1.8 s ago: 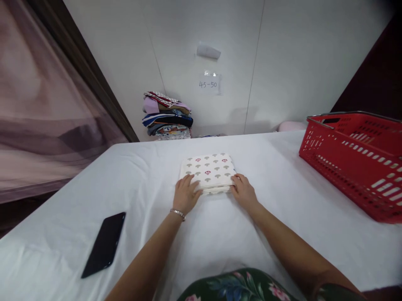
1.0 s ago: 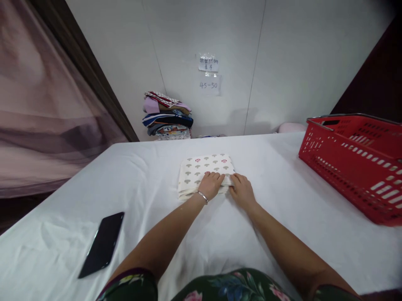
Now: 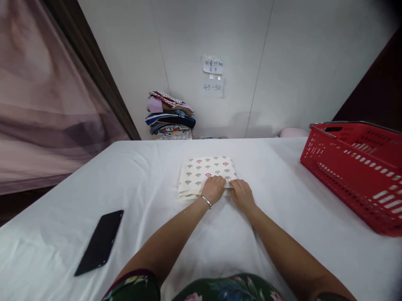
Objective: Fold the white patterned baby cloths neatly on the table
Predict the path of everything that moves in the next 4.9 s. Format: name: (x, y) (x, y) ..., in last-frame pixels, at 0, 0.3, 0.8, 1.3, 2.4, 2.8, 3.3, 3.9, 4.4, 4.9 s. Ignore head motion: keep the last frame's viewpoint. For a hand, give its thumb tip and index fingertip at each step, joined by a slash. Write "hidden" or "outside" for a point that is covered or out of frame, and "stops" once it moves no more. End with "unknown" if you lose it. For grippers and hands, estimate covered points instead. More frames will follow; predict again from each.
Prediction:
white mushroom-patterned baby cloth: (207, 176) (207, 176) (207, 177) (208, 178) (207, 178) (208, 178) (208, 178) (214, 186) (214, 188) (221, 191)
left hand: (222, 187)/(223, 185) (222, 187)/(223, 186) (220, 189)/(221, 188) (183, 193)/(192, 185) (203, 182)/(198, 174) (199, 174)/(195, 166) (186, 174)/(182, 175) (193, 191)/(193, 192) (192, 198)/(187, 195) (197, 204)/(187, 198)
right hand: (235, 189)/(229, 185) (235, 190)/(228, 183) (234, 190)/(229, 187) (234, 194)/(228, 192) (215, 183)/(218, 174) (215, 167)/(220, 159) (227, 174)/(233, 166) (238, 184)/(242, 178) (239, 187)/(244, 181) (249, 183)/(250, 176)

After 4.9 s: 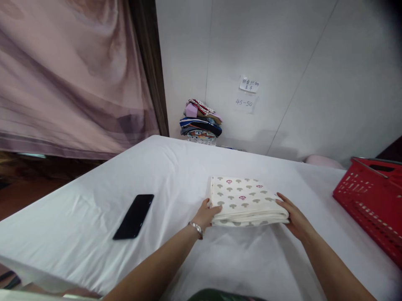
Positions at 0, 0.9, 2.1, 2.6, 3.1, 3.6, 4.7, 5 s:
white mushroom-patterned baby cloth: (245, 201) (242, 203) (245, 219) (240, 217) (244, 217) (244, 218) (242, 219) (241, 217)
left hand: (221, 206)/(210, 199) (206, 222)/(219, 212) (218, 189)/(213, 188) (207, 191)/(204, 193) (220, 206)/(214, 213) (217, 204)/(212, 211) (231, 204)/(222, 190) (230, 203)/(221, 189)
right hand: (276, 201)/(276, 194) (282, 229)/(273, 212) (257, 186)/(257, 187) (251, 200)/(250, 187) (233, 216)/(231, 200) (224, 222)/(222, 206) (245, 191)/(247, 182) (251, 192)/(252, 183)

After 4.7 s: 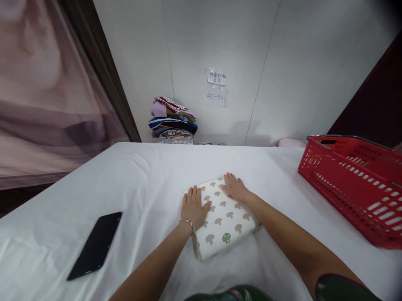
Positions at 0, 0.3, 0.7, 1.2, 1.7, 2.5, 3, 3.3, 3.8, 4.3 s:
white mushroom-patterned baby cloth: (222, 214) (222, 212) (220, 212) (223, 211) (223, 212) (224, 211) (210, 189) (208, 189) (208, 187) (223, 202)
left hand: (209, 202)/(200, 189) (208, 201)/(199, 189) (207, 201)/(199, 188) (209, 259)/(217, 234) (193, 252)/(213, 236) unknown
right hand: (222, 186)/(225, 176) (228, 185)/(230, 176) (233, 203)/(232, 191) (255, 203)/(256, 199) (253, 206)/(253, 198) (234, 184)/(239, 177) (218, 165)/(220, 155) (225, 180)/(224, 173) (224, 200)/(219, 203) (245, 205)/(245, 210)

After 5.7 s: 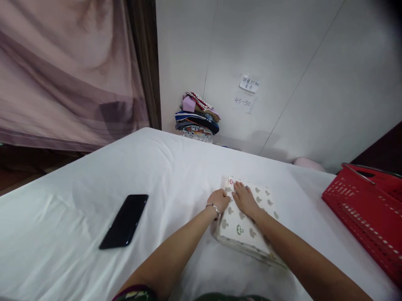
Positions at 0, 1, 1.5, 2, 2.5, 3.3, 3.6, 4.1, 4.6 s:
white mushroom-patterned baby cloth: (249, 218) (248, 218) (251, 213) (250, 215) (251, 215) (258, 211) (259, 211) (260, 209) (249, 197)
left hand: (228, 198)/(227, 200) (229, 201)/(224, 208) (224, 213)/(219, 218) (223, 211)/(219, 208) (232, 205)/(219, 200) (242, 205)/(224, 198) (246, 202)/(242, 206) (246, 199)/(242, 201) (237, 197)/(235, 202)
right hand: (234, 193)/(234, 184) (227, 185)/(226, 179) (227, 207)/(225, 195) (257, 209)/(258, 195) (276, 209)/(277, 208) (275, 203)/(279, 198) (275, 203)/(278, 198) (276, 199)/(278, 192) (268, 193)/(272, 190)

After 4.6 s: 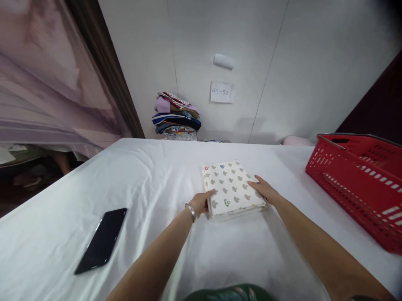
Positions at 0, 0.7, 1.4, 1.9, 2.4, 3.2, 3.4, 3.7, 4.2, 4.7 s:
white mushroom-patterned baby cloth: (231, 189) (233, 196) (235, 198) (237, 197) (236, 198) (233, 198) (233, 198) (232, 197) stops
left hand: (216, 192)/(216, 197) (234, 215)/(229, 215) (213, 202)/(213, 203) (203, 179)/(205, 180) (208, 183)/(208, 178) (197, 180)/(200, 178) (199, 180)/(200, 177) (199, 172)/(201, 175) (202, 175)/(200, 175) (201, 177)/(198, 174)
right hand: (248, 181)/(255, 176) (251, 193)/(251, 180) (215, 198)/(214, 188) (206, 187)/(209, 180) (214, 184)/(211, 177) (209, 182)/(206, 174) (207, 184)/(204, 176) (205, 184)/(203, 175) (205, 189)/(202, 190) (207, 201)/(201, 197)

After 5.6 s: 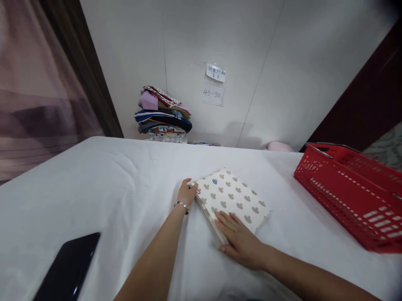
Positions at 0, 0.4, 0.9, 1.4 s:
white mushroom-patterned baby cloth: (231, 206) (228, 205) (229, 206) (221, 207)
left hand: (196, 184)/(191, 179) (196, 184)/(191, 179) (196, 184)/(191, 179) (189, 177)/(181, 173)
right hand: (222, 246)/(214, 218) (238, 195)/(238, 184) (242, 189)/(243, 181) (237, 191)/(238, 190)

